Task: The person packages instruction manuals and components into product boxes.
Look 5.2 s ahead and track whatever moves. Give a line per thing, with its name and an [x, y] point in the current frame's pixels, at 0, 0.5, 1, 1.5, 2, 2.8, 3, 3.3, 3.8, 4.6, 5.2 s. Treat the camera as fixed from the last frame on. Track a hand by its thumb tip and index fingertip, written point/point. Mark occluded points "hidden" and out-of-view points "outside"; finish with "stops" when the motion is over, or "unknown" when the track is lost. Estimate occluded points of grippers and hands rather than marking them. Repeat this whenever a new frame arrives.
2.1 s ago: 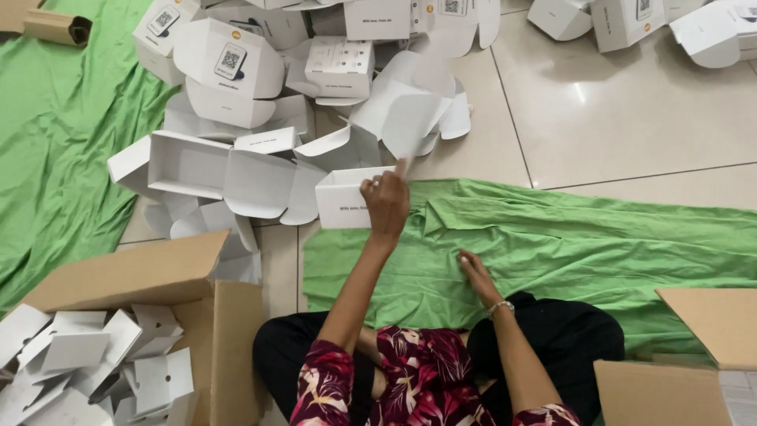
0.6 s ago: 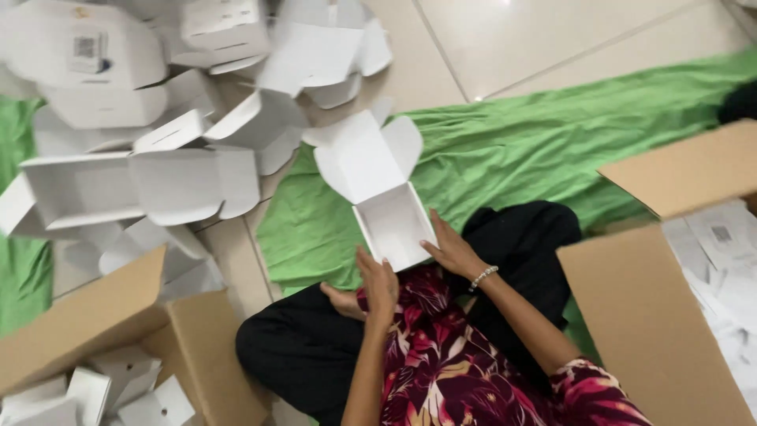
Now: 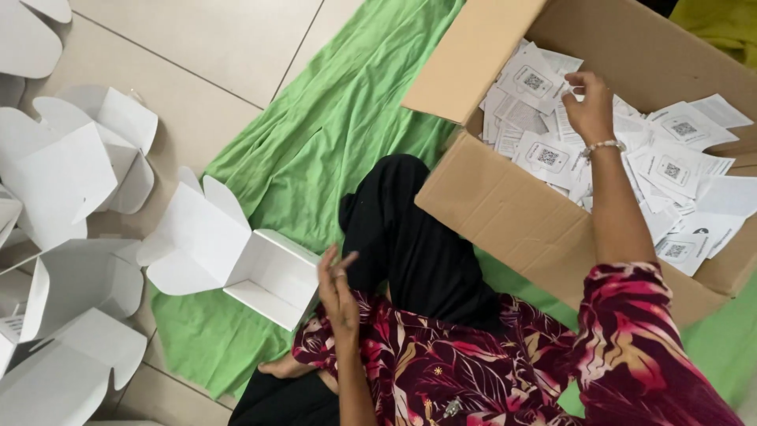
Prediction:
white leaflet with QR code: [532, 80] [540, 64] [444, 208] [358, 250] stops
white booklet with round black logo: hidden hidden [541, 43] [522, 54] [596, 3] [303, 183] stops
white folded leaflet with QR code: hidden hidden hidden hidden hidden hidden hidden hidden hidden [670, 34] [560, 81]
left hand: [340, 268]/[335, 248] [459, 258]/[466, 234] [434, 225]/[449, 206] [420, 227]/[428, 200] [430, 241]/[428, 211] [412, 218]/[428, 205] [416, 216]/[432, 202] [416, 217]/[430, 202] [417, 213]/[432, 198] stops
right hand: [561, 93]/[567, 74] [556, 92]/[558, 83] [512, 182]/[501, 179] [531, 64]/[543, 48] [602, 9]/[610, 9] [656, 76]/[656, 71] [630, 114]/[645, 104] [559, 104]/[559, 79] [604, 101]/[604, 88] [741, 20]/outside [615, 90]/[622, 71]

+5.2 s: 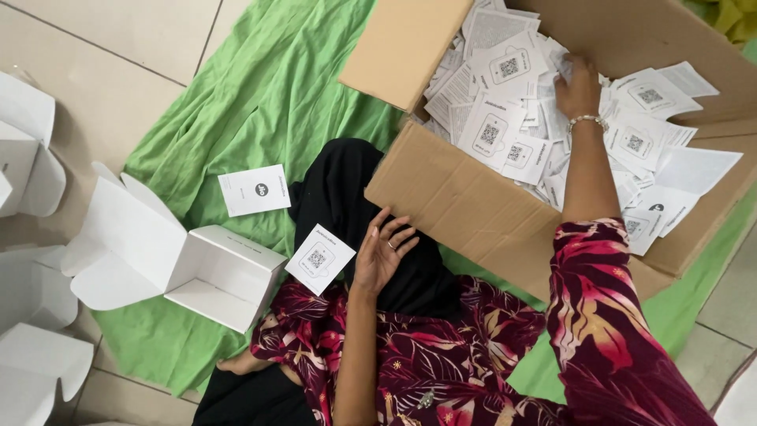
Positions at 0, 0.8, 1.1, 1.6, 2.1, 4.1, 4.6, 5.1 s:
white leaflet with QR code: [318, 259] [318, 259] [312, 262] [313, 245] [245, 294] hidden [244, 281] [244, 281]
white booklet with round black logo: [254, 191] [254, 191] [263, 183] [251, 232] [246, 248] hidden hidden hidden
small white packet: hidden hidden [290, 271] [308, 259] [257, 286] hidden hidden [211, 333]
left hand: [375, 228]/[389, 207] [244, 256]/[246, 244] [239, 220]/[240, 211] [216, 308]/[208, 298] [220, 327]/[201, 331] outside outside outside

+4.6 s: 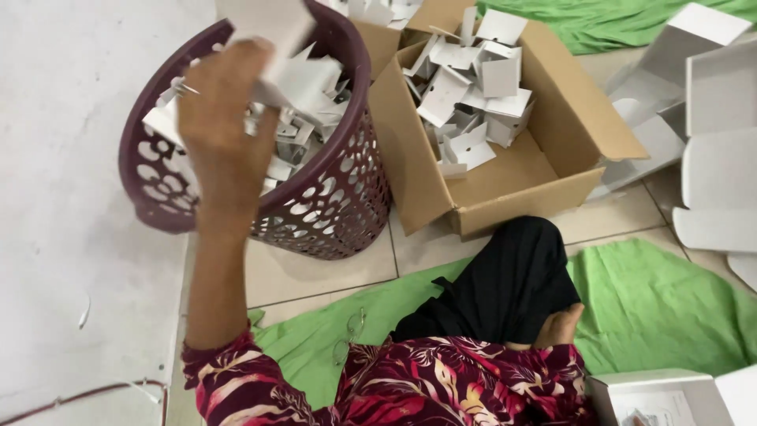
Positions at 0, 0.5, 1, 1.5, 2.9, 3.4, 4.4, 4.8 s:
white cardboard insert with slot: [274, 41] [744, 350] outside outside outside outside outside outside
left hand: [284, 98]/[274, 70] [682, 350]/[715, 363] outside outside outside outside/[619, 410] [631, 425]/[629, 416] outside/[627, 419]
right hand: [615, 403]/[616, 396] outside outside outside outside outside outside outside

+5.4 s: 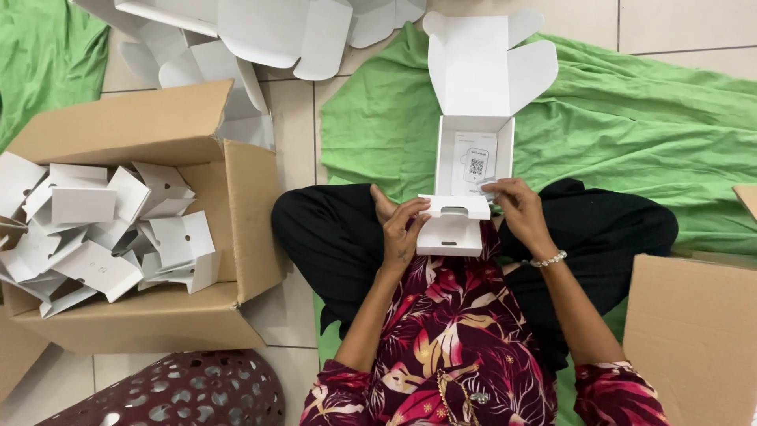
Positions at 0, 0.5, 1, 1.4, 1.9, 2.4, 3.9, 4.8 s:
small white packet: [487, 189] [471, 192] [470, 195] [468, 201] hidden hidden hidden [507, 207]
white cardboard insert with slot: [452, 225] [454, 225] [456, 227] [458, 235] [459, 241] [453, 258] [454, 184] [464, 165]
left hand: [430, 216]/[427, 204] [434, 216]/[432, 203] [438, 220]/[440, 195] [441, 213]/[442, 200] [443, 212]/[442, 203] [441, 229]/[441, 217] [451, 201]/[423, 177] [454, 134]/[464, 126]
right hand: [495, 196]/[485, 188] [469, 227]/[472, 200] [469, 226]/[469, 201] [470, 219]/[467, 208] [471, 218]/[471, 217] [470, 237]/[474, 245] [471, 208]/[489, 189] [510, 206]/[522, 197]

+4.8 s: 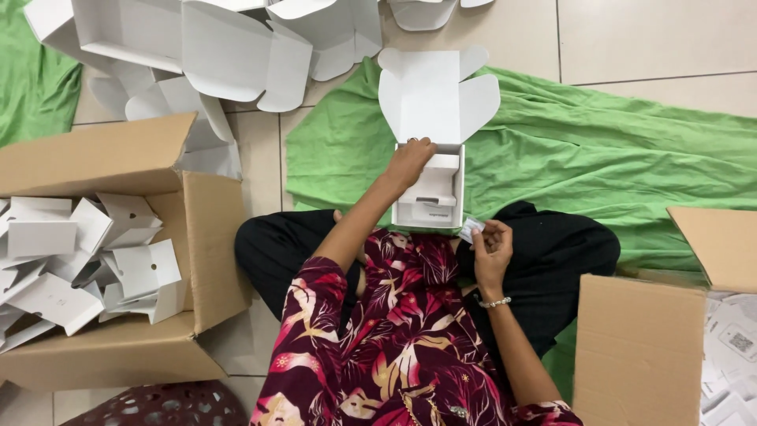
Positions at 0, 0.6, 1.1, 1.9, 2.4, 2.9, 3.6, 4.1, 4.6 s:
small white packet: [472, 231] [448, 181] hidden hidden hidden hidden hidden hidden hidden
white cardboard insert with slot: [431, 189] [410, 208] stops
white cardboard insert with round holes: [147, 266] [147, 266] [143, 270] [93, 261] [287, 204] [447, 210] [449, 180] [435, 172] [435, 175]
left hand: [421, 161]/[430, 153] [271, 231]/[248, 211] [147, 292]/[109, 287] [81, 284]/[65, 275] [284, 156]/[267, 141] [414, 221]/[404, 206] [409, 209]/[422, 141] [403, 196]/[415, 139] [400, 202]/[405, 149]
right hand: [474, 229]/[486, 221] [452, 188]/[455, 184] [369, 248]/[368, 225] [371, 236]/[369, 222] [397, 238]/[411, 180] [463, 253]/[475, 185] [468, 217]/[473, 151] [453, 200]/[452, 129] [453, 208]/[450, 134]

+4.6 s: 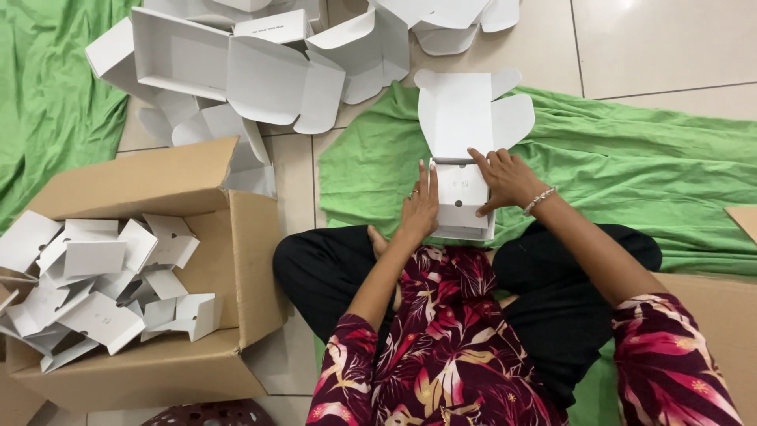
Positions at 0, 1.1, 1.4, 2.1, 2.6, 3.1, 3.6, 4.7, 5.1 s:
white product box with hinged lid: [461, 199] [452, 193] [453, 188] [453, 188] [458, 188] [450, 189] [446, 196] [679, 140] outside
left hand: [426, 217]/[430, 166] [423, 122]/[388, 107] [418, 119]/[411, 116] [423, 175]/[417, 169] [432, 189]/[427, 176] [396, 126]/[388, 123] [430, 211]/[410, 191] [513, 208]/[519, 186] [519, 219]/[529, 192]
right hand: [481, 222]/[474, 149] [507, 107]/[542, 91] [508, 112]/[518, 103] [481, 182]/[495, 163] [482, 195]/[486, 183] [525, 127]/[521, 127] [462, 209]/[479, 194] [646, 172]/[658, 182] outside

